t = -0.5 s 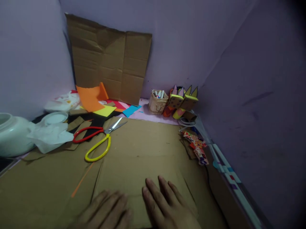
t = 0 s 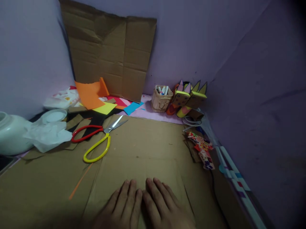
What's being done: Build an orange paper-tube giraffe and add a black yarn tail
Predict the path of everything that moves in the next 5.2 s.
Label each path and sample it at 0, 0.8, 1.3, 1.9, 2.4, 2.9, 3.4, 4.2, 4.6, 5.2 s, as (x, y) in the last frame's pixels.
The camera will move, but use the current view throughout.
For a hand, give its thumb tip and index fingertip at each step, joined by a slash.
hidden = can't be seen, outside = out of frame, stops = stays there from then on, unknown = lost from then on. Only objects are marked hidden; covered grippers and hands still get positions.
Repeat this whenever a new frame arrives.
creased cardboard piece with tape and black lettering: (139, 193) (141, 186) (142, 168) (139, 190) (138, 184) (137, 178) (141, 193) (141, 193) (140, 187) (142, 169)
left hand: (133, 210)/(140, 191) (135, 199)/(141, 187) (124, 172)/(126, 176) (120, 194)/(133, 189) (115, 191)/(127, 197) unknown
right hand: (147, 204)/(142, 191) (150, 195)/(142, 186) (162, 179)/(150, 178) (154, 194)/(147, 191) (156, 189)/(146, 192) (156, 188)/(148, 191) (182, 225)/(160, 195) (201, 227)/(168, 187) (186, 196)/(174, 183) (176, 168)/(178, 179)

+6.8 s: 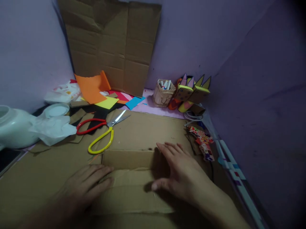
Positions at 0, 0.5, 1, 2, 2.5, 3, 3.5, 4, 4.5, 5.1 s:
creased cardboard piece with tape and black lettering: (138, 181) (140, 195) (140, 199) (131, 192) (135, 197) (143, 192) (138, 189) (148, 187) (155, 170) (164, 159)
left hand: (92, 198)/(115, 181) (103, 223)/(114, 197) (116, 203)/(128, 183) (110, 200)/(121, 183) (130, 180)/(129, 182) (133, 179)/(129, 182) (136, 174)/(131, 174) (146, 143)/(135, 146) (161, 157)/(162, 144) (160, 180)/(165, 166)
right hand: (152, 187)/(157, 146) (153, 207)/(157, 178) (169, 226)/(154, 203) (139, 184)/(141, 180) (137, 186)/(141, 181) (159, 172)/(161, 181) (145, 171)/(147, 174) (135, 187)/(140, 178) (155, 152)/(154, 146) (164, 151)/(162, 141)

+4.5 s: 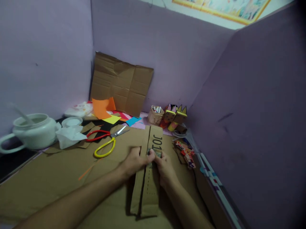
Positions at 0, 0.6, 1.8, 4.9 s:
creased cardboard piece with tape and black lettering: (149, 167) (155, 158) (165, 148) (138, 187)
left hand: (153, 154)/(154, 149) (152, 174)/(156, 165) (162, 171)/(158, 165) (112, 206)/(115, 214)
right hand: (149, 150)/(148, 150) (155, 150)/(154, 146) (164, 143)/(158, 142) (132, 199)/(124, 202)

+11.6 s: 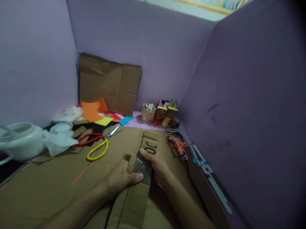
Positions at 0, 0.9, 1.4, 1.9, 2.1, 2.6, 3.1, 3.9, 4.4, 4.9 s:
creased cardboard piece with tape and black lettering: (139, 175) (131, 168) (144, 154) (145, 154) (144, 154) (147, 148) (146, 147) (149, 148) (140, 158) (155, 151)
left hand: (146, 176)/(148, 161) (141, 166)/(143, 154) (148, 178)/(149, 161) (145, 175)/(148, 162) (144, 174)/(146, 162) (141, 166)/(141, 161) (135, 171)/(136, 174) (120, 147)/(125, 159) (125, 152)/(125, 162) (119, 147)/(120, 154)
right hand: (141, 149)/(137, 147) (141, 147)/(133, 151) (149, 141)/(145, 144) (144, 143)/(142, 145) (145, 143)/(139, 144) (145, 150)/(143, 147) (144, 154)/(138, 150) (147, 148)/(148, 149) (141, 162)/(135, 158) (151, 152)/(142, 151)

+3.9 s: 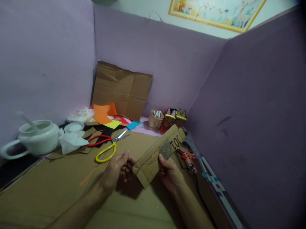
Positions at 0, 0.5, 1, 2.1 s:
creased cardboard piece with tape and black lettering: (159, 156) (151, 165) (166, 160) (147, 186)
left hand: (132, 151)/(134, 164) (136, 157)/(134, 167) (130, 151)/(130, 158) (151, 177)/(155, 168)
right hand: (158, 156)/(158, 156) (152, 169)/(145, 164) (162, 160)/(152, 158) (150, 213)/(150, 193)

